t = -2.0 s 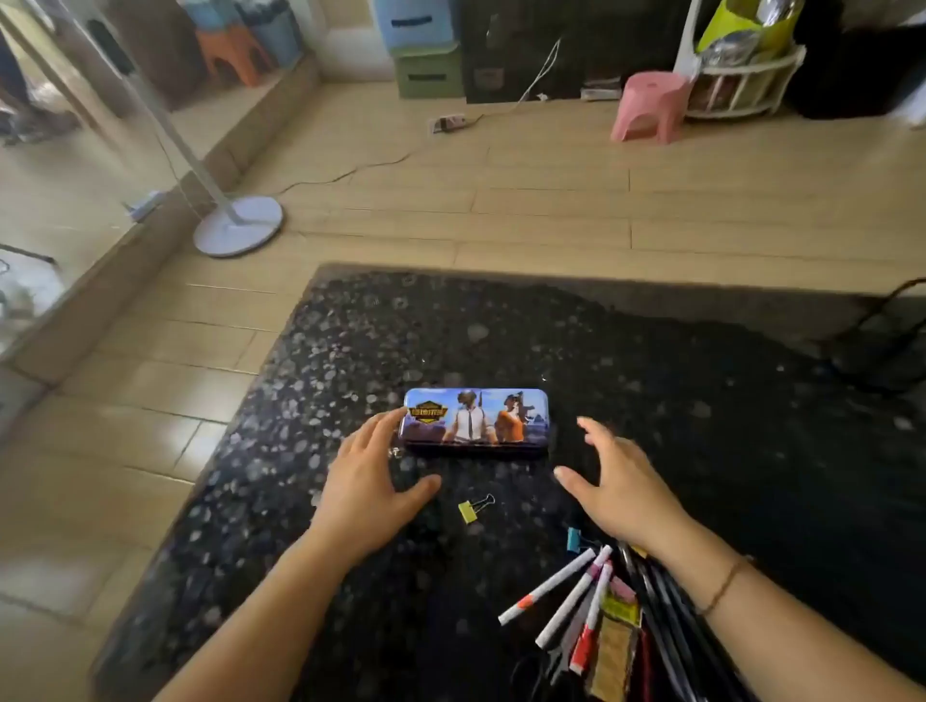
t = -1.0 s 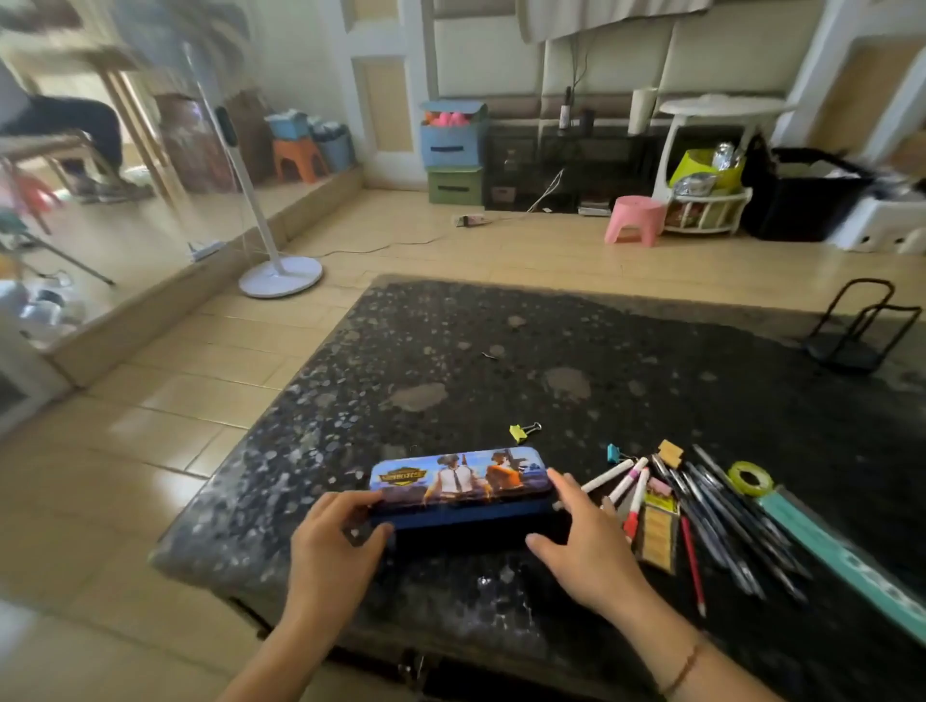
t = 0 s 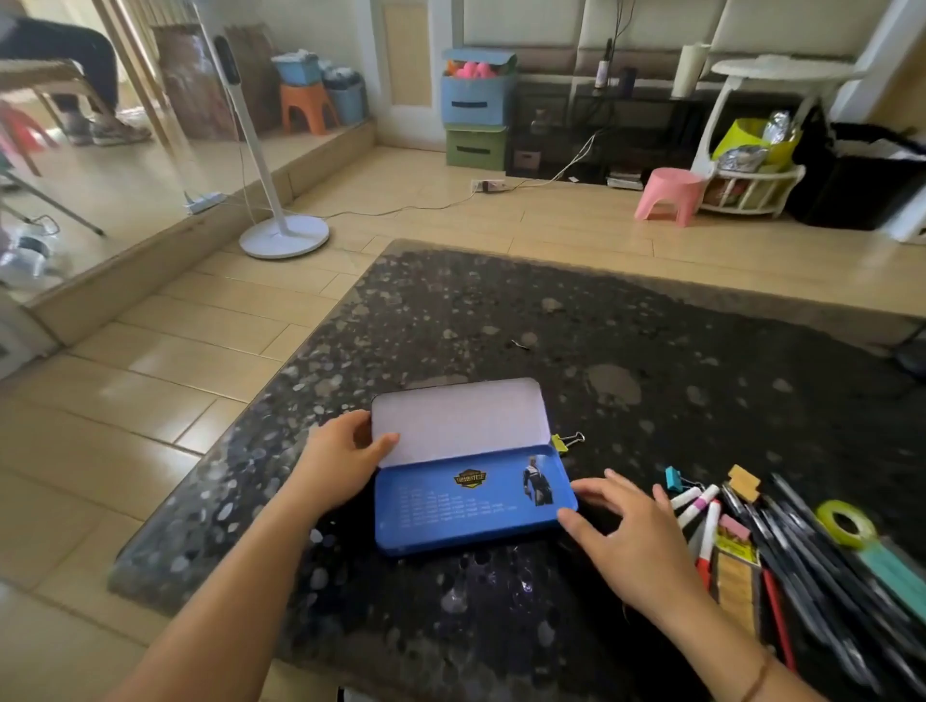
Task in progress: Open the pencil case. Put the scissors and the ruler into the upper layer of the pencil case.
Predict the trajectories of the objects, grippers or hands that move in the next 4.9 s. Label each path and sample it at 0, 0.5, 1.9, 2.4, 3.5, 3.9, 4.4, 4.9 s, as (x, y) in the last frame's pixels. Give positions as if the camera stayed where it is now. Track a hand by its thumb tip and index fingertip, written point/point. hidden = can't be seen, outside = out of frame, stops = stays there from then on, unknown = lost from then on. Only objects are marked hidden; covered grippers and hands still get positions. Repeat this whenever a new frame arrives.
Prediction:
blue tin pencil case with hinged lid: (467, 470) (443, 440) stops
blue inner tray: (475, 496) (458, 481) (468, 588) stops
black-handled scissors: (661, 597) (661, 597) (661, 597) (694, 625) (415, 469) (420, 475) stops
ruler in green plastic sleeve: (897, 582) (897, 582) (897, 582) (897, 582) hidden hidden outside (895, 608)
left hand: (397, 429)/(388, 434) (365, 464)/(370, 454) (627, 607)/(612, 533) (748, 671)/(699, 577) (369, 457)/(366, 437) (369, 467)/(369, 439) (633, 518)/(640, 496) outside
right hand: (558, 504)/(564, 486) (550, 455)/(558, 474) (856, 628)/(853, 609) (857, 641)/(847, 607) (448, 447)/(448, 458) (487, 461)/(481, 447) outside outside

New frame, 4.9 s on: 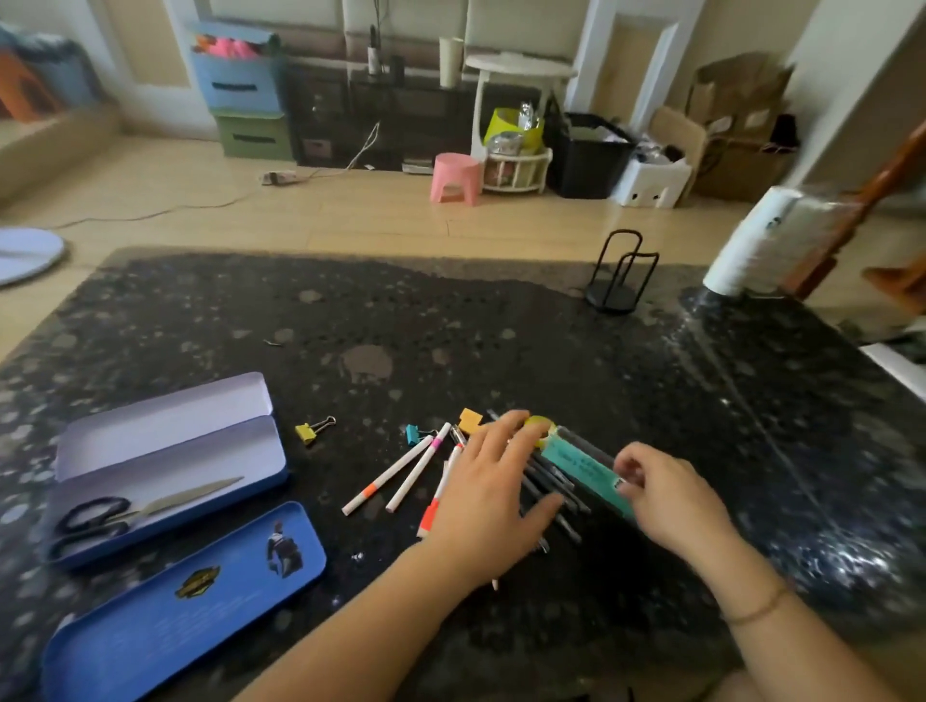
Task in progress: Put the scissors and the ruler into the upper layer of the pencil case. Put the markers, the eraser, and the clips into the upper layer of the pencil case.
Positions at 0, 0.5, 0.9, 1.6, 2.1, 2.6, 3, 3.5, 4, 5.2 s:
ruler in green plastic sleeve: (608, 481) (372, 440) (211, 422) (146, 460) (180, 466) (180, 464) (170, 470) (162, 468) (184, 464) (194, 464)
left hand: (562, 494)/(549, 415) (327, 402)/(328, 397) (76, 483)/(91, 469) (71, 521)/(84, 482) (77, 512)/(86, 473) (106, 516)/(110, 467) (26, 514)/(58, 471) (57, 504)/(66, 463) (68, 489)/(77, 464) (197, 444)/(194, 418)
right hand: (614, 479)/(614, 476) (407, 474)/(404, 414) (279, 410)/(260, 394) (203, 424)/(190, 428) (251, 440)/(262, 408) (239, 432)/(255, 414) (195, 476)/(202, 453) (166, 469)/(201, 449) (242, 436)/(255, 426) (388, 429)/(385, 415)

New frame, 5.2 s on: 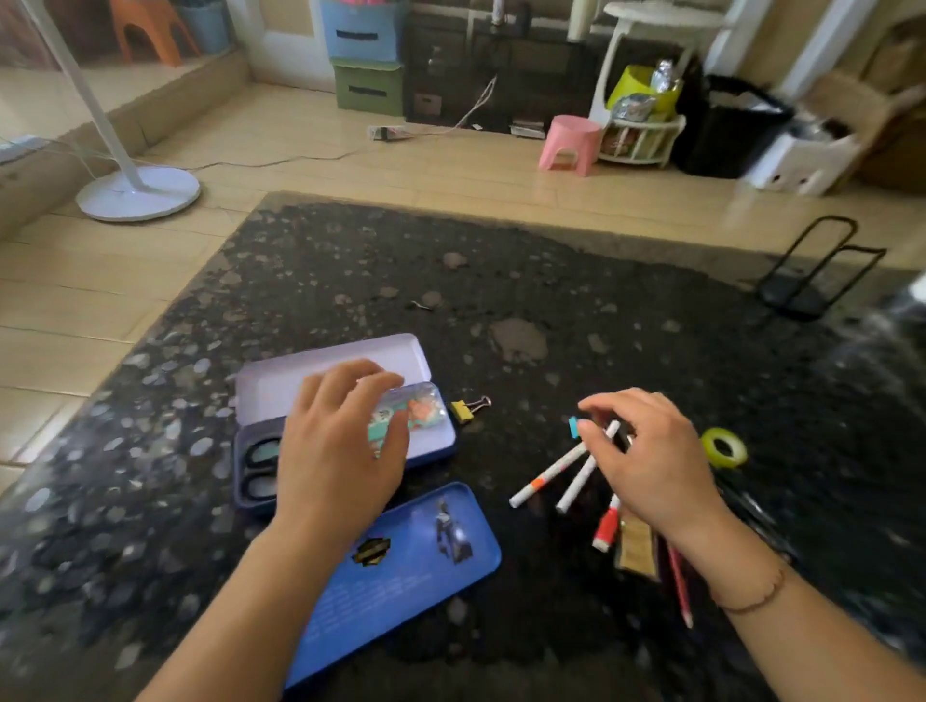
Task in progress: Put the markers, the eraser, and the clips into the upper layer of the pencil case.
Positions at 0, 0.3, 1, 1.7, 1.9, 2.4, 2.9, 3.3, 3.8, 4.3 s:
white marker with pink band: (586, 470) (586, 470) (586, 470) (586, 470) (586, 470) (586, 470) (586, 470) (566, 466) (367, 418) (341, 418)
eraser in yellow-labelled packet: (637, 543) (637, 543) (637, 543) (637, 543) (648, 533) (642, 590) (632, 594) stops
yellow-green tape roll: (723, 447) (723, 447) (755, 463) stops
left hand: (394, 412)/(392, 384) (629, 522)/(627, 491) (564, 456)/(572, 434) (638, 559)/(645, 501) (666, 566)/(668, 525) (650, 584)/(667, 562) (590, 504)/(582, 476) (566, 473)/(560, 472) (280, 430)/(282, 409) (289, 433)/(300, 419)
right hand: (583, 425)/(579, 408) (758, 488)/(750, 449) (765, 482)/(766, 457) (669, 574)/(654, 544) (684, 560)/(669, 541) (688, 543)/(669, 536) (657, 496)/(642, 467) (593, 465)/(583, 460) (407, 403)/(409, 397) (353, 399)/(381, 379)

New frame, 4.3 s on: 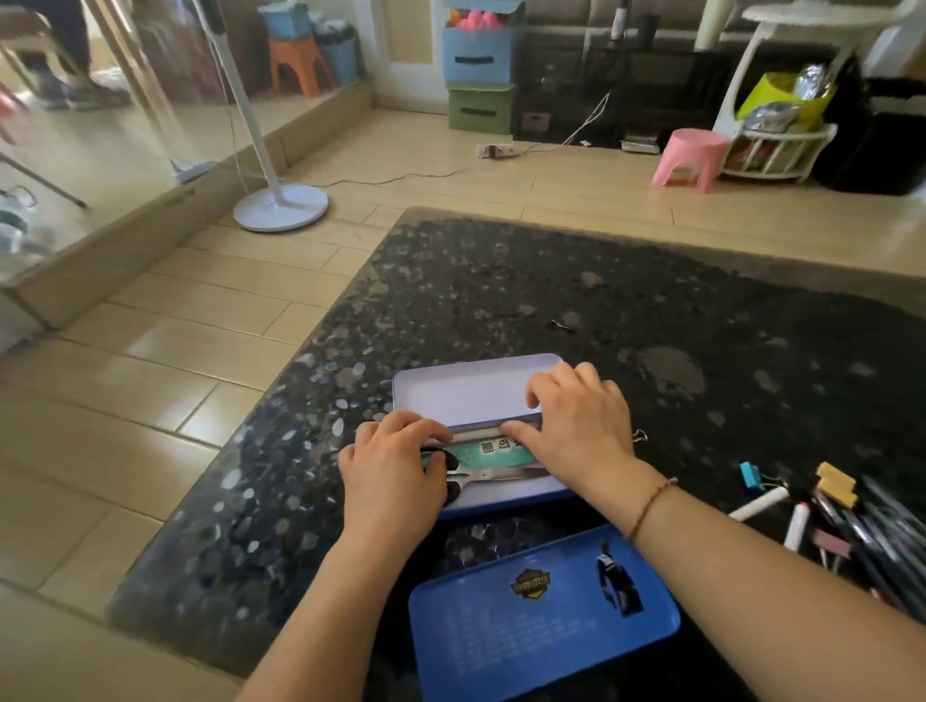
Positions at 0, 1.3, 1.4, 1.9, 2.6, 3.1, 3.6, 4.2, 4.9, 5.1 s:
white marker with pink band: (477, 434) (509, 435) stops
white marker with orange band: (758, 504) (560, 442) (531, 442) (508, 438) stops
white marker with red cap: (797, 527) (797, 527) (797, 527) (797, 527) (682, 468) (510, 450) (496, 449) (567, 460) stops
eraser in yellow-labelled packet: (830, 690) (830, 690) (830, 690) (830, 690) (830, 690) (830, 690) (830, 690) (830, 690) (863, 690) outside
left hand: (438, 446)/(449, 433) (532, 447)/(532, 440) (495, 449)/(496, 436) (477, 434)/(474, 433) (527, 503)/(510, 422) (505, 509)/(492, 397) (505, 512)/(493, 408) outside/(804, 657) outside/(860, 661) outside/(901, 687)
right hand: (499, 418)/(525, 400) (606, 448)/(597, 436) (565, 444)/(560, 435) (556, 421)/(554, 410) (704, 463)/(690, 454) (530, 448)/(528, 441) (511, 444)/(509, 436) (874, 585)/(832, 552) (921, 630)/(882, 589) outside/(901, 613)

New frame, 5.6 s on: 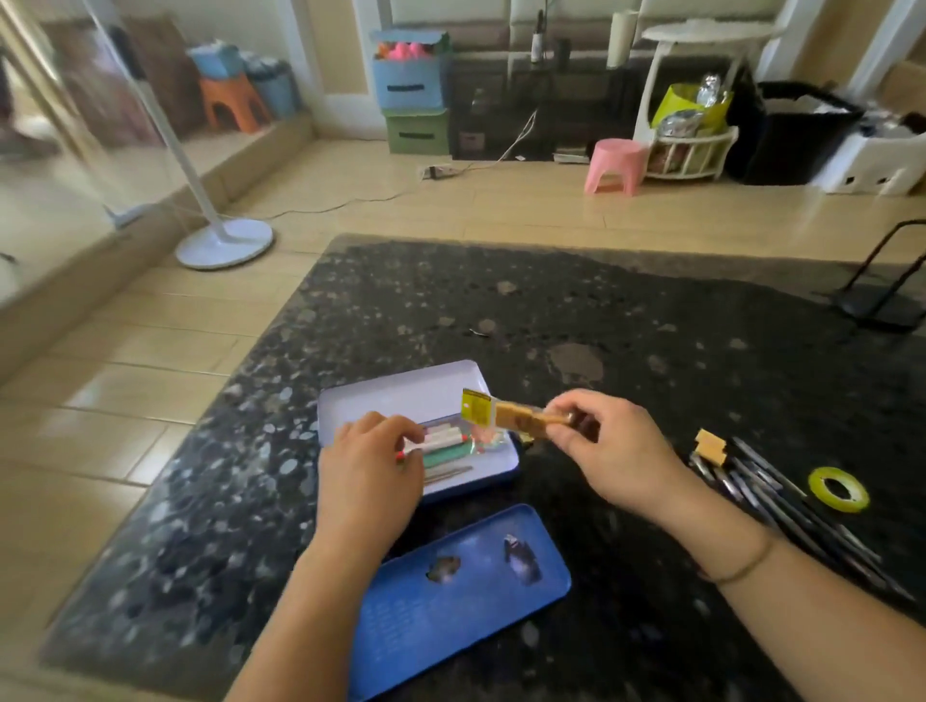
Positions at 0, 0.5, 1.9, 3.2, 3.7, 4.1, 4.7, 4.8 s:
eraser in yellow-labelled packet: (509, 415) (416, 452) (378, 482) stops
yellow-green tape roll: (838, 489) (838, 489) (818, 486) stops
pink binder clip: (697, 503) (697, 503) (697, 503) (481, 423) (471, 430) (476, 423) stops
yellow binder clip: (521, 433) (521, 433) (521, 433) (521, 433) (521, 433) (521, 433) (526, 413) (517, 412)
left hand: (416, 448)/(425, 441) (377, 473)/(382, 464) (634, 498)/(633, 482) (446, 456)/(445, 426) (437, 454)/(436, 426) (443, 444)/(445, 411) (467, 437)/(482, 412) (468, 435)/(484, 412)
right hand: (547, 430)/(541, 424) (452, 438)/(447, 431) (839, 507)/(825, 489) (483, 417)/(475, 408) (472, 413)/(481, 414) (542, 382)/(531, 370) (533, 418)/(527, 416) (528, 414)/(521, 413)

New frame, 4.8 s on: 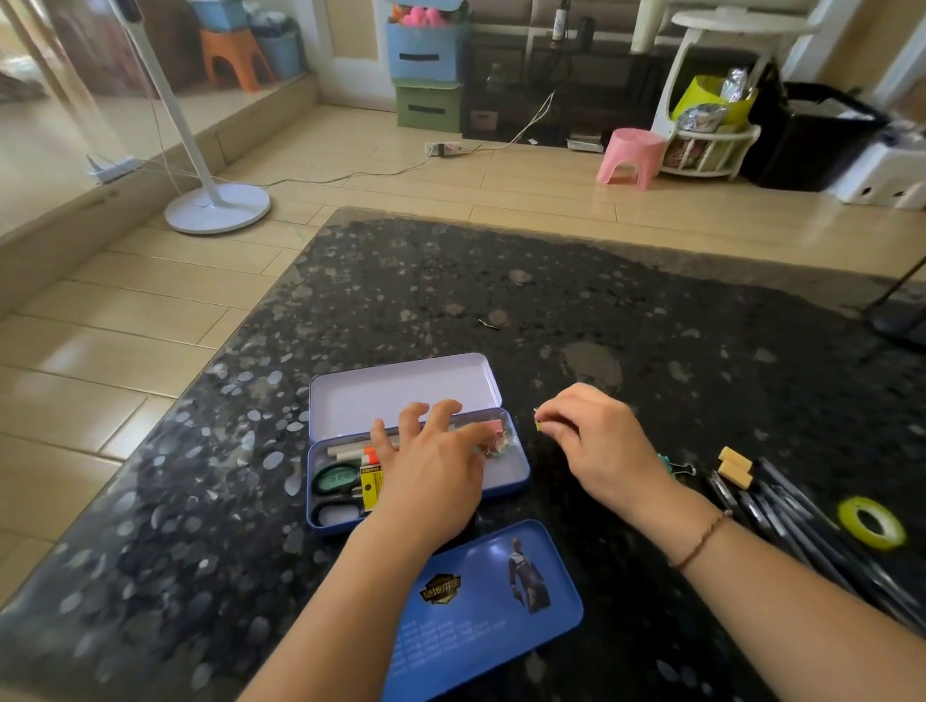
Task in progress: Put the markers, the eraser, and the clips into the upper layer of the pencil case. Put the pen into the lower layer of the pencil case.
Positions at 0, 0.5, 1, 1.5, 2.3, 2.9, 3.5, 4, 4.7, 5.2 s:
blue inner tray: (462, 614) (462, 614) (462, 614) (462, 614) (462, 614) (462, 614) (462, 614) (517, 632) (736, 611) (709, 591)
yellow binder clip: (538, 420) (491, 448) (513, 462) stops
blue binder clip: (666, 463) (666, 463) (663, 464) (543, 424) (489, 464) stops
black pen: hidden hidden hidden hidden hidden hidden hidden (769, 554) (808, 574) (671, 608)
left hand: (480, 439)/(498, 415) (476, 440)/(499, 409) (496, 453)/(507, 435) (493, 431)/(487, 417) (463, 462)/(448, 401) (481, 460)/(485, 458) (457, 492)/(455, 393) outside/(541, 535) (725, 655)/(704, 485) (685, 646)/(659, 514)
right hand: (547, 421)/(539, 418) (500, 458)/(488, 459) (650, 476)/(624, 438) (540, 410)/(537, 418) (502, 473)/(502, 464) (504, 481)/(512, 471) (519, 575)/(516, 527) (838, 607)/(854, 615) (833, 615)/(864, 630) (812, 573)/(829, 560)

